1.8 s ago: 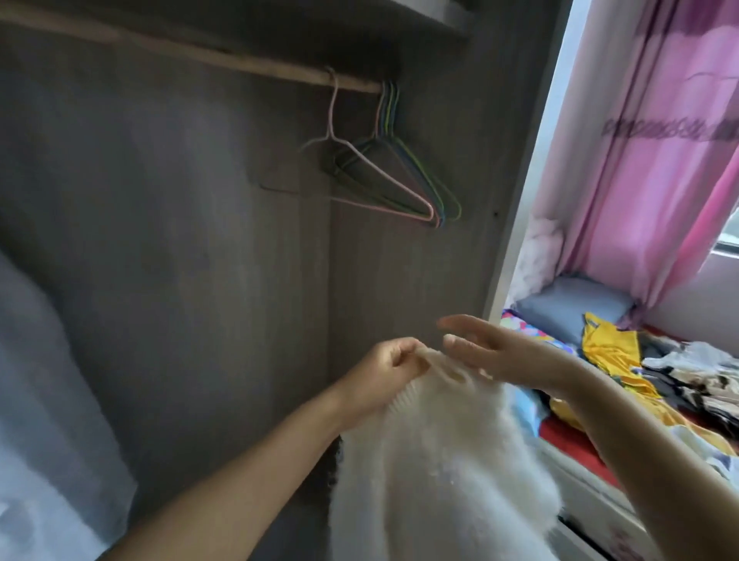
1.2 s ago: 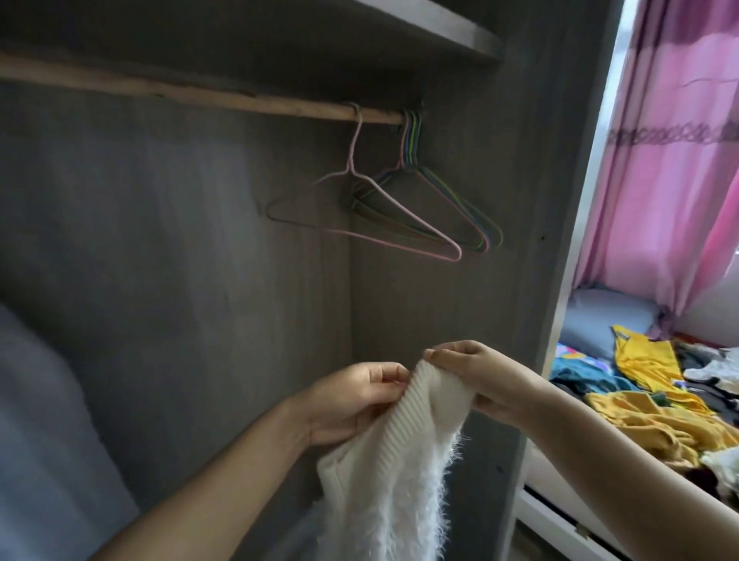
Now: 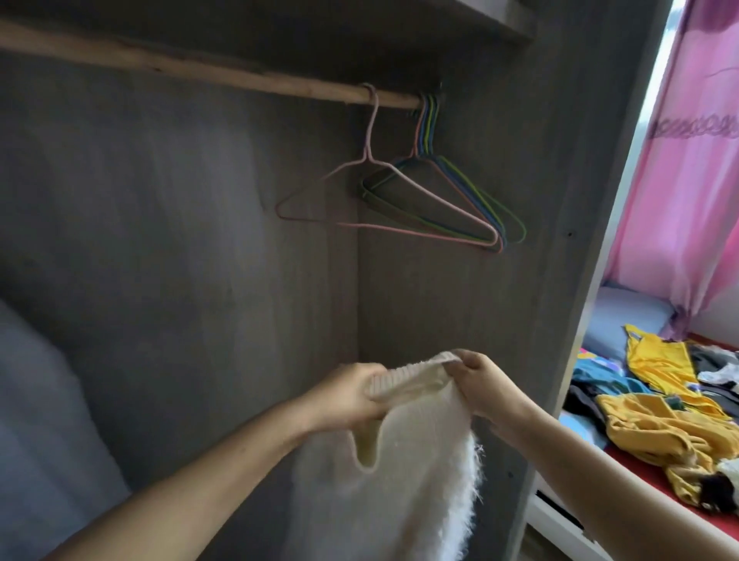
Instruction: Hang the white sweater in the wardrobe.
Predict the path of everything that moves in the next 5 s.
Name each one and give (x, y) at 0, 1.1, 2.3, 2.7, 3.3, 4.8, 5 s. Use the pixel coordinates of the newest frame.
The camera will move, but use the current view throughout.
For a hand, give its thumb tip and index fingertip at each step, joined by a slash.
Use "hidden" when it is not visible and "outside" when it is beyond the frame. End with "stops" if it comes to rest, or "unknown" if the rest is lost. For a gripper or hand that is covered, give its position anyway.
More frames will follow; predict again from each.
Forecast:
fluffy white sweater: (398, 468) (310, 402) (344, 487) (343, 486) (381, 516) outside outside
light pink hanger: (383, 200) (373, 189) (321, 331) (354, 395) (396, 434) outside outside
left hand: (396, 405)/(388, 399) (290, 314)/(301, 312) (304, 323)/(307, 328) (255, 324)/(269, 329) (317, 391)/(318, 390) outside outside
right hand: (441, 365)/(427, 379) (384, 171)/(378, 181) (364, 343)/(359, 388) (368, 383)/(384, 432) (391, 430)/(409, 464) outside outside

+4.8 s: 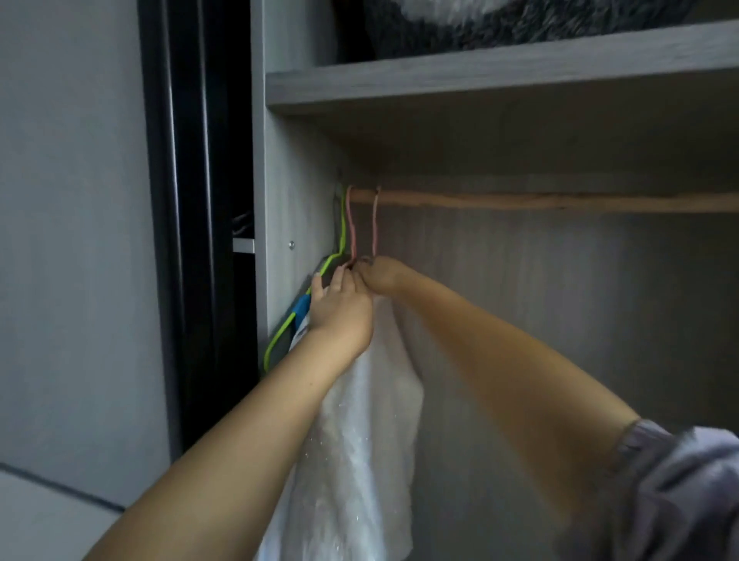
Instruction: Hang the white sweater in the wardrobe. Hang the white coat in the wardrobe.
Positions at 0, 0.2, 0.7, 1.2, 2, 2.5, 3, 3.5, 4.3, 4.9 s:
fluffy white sweater: (364, 428) (369, 479) (401, 498) stops
left hand: (350, 303)/(353, 262) (411, 316)/(413, 278) outside unknown
right hand: (364, 259)/(364, 272) (419, 282)/(426, 280) outside unknown

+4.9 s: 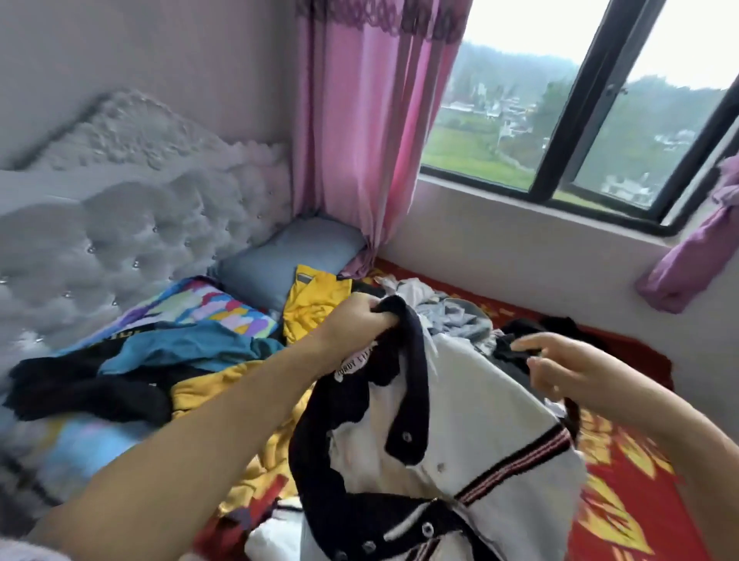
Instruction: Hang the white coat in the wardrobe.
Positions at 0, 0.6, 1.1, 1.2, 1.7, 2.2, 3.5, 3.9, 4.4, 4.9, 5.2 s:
white coat with navy collar and stripes: (450, 463) outside hidden hidden hidden hidden hidden hidden hidden hidden hidden
left hand: (401, 319)/(391, 335) outside unknown

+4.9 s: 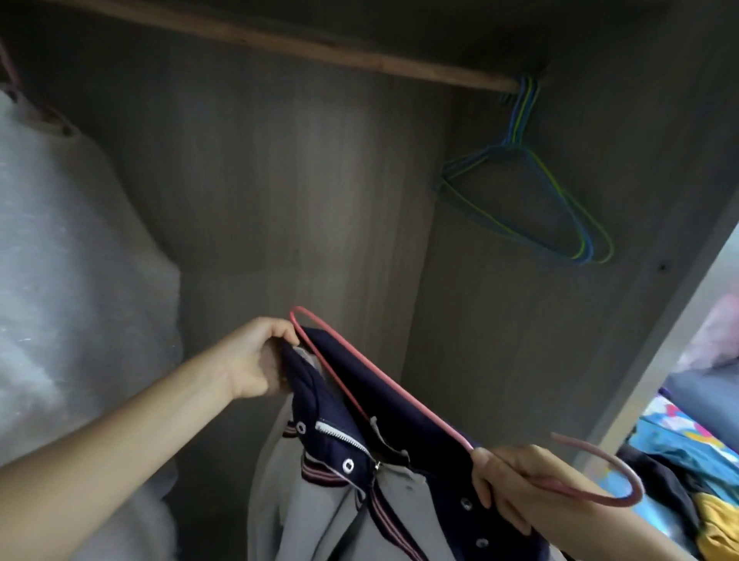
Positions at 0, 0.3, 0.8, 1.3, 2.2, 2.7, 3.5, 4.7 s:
white coat with navy collar and stripes: (355, 488) (367, 518) outside outside (201, 310) (123, 315) (191, 353) (191, 353)
coral pink hanger: (413, 438) (437, 477) outside outside outside outside hidden hidden

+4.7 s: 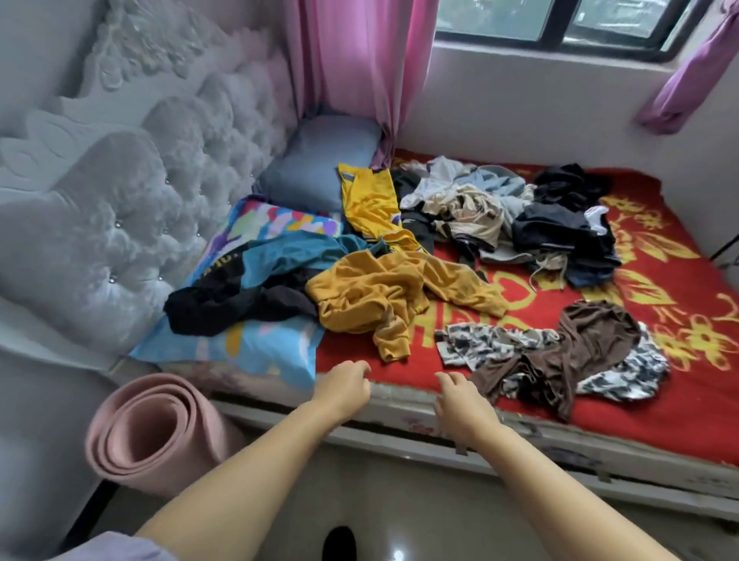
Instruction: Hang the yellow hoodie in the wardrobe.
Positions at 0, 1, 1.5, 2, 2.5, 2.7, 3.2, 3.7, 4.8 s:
yellow hoodie: (387, 291) (377, 305) (378, 248) (434, 180) (465, 339) outside hidden hidden hidden
left hand: (365, 375)/(370, 366) (327, 291)/(317, 272) (349, 237)/(344, 229) (386, 203)/(375, 204) (415, 361)/(407, 342) outside unknown
right hand: (438, 396)/(437, 371) (366, 270)/(370, 250) (377, 188)/(369, 186) unknown

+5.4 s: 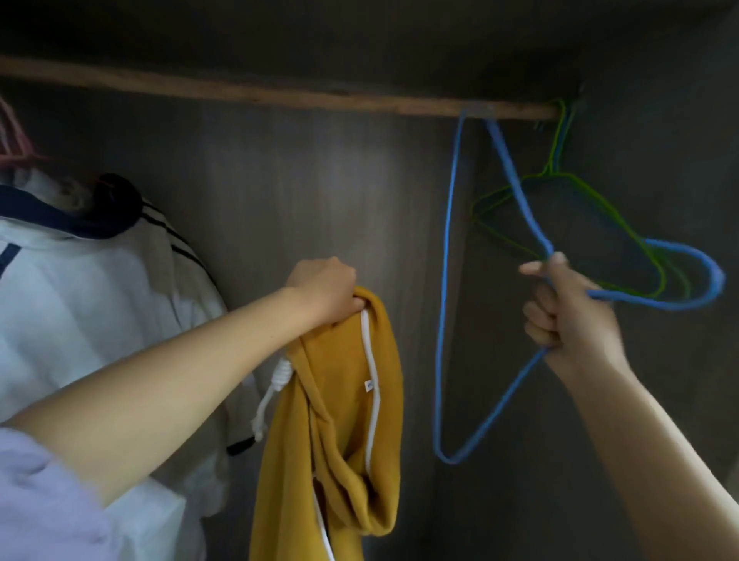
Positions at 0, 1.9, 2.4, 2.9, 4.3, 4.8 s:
yellow hoodie: (329, 428) (456, 534) (370, 470) (214, 365) (91, 353) hidden
blue hanger: (502, 295) hidden (389, 338) (223, 235) hidden hidden
left hand: (365, 294)/(339, 297) (393, 365)/(394, 366) (391, 412)/(386, 411) (216, 293)/(196, 280) (370, 402)/(375, 391) outside

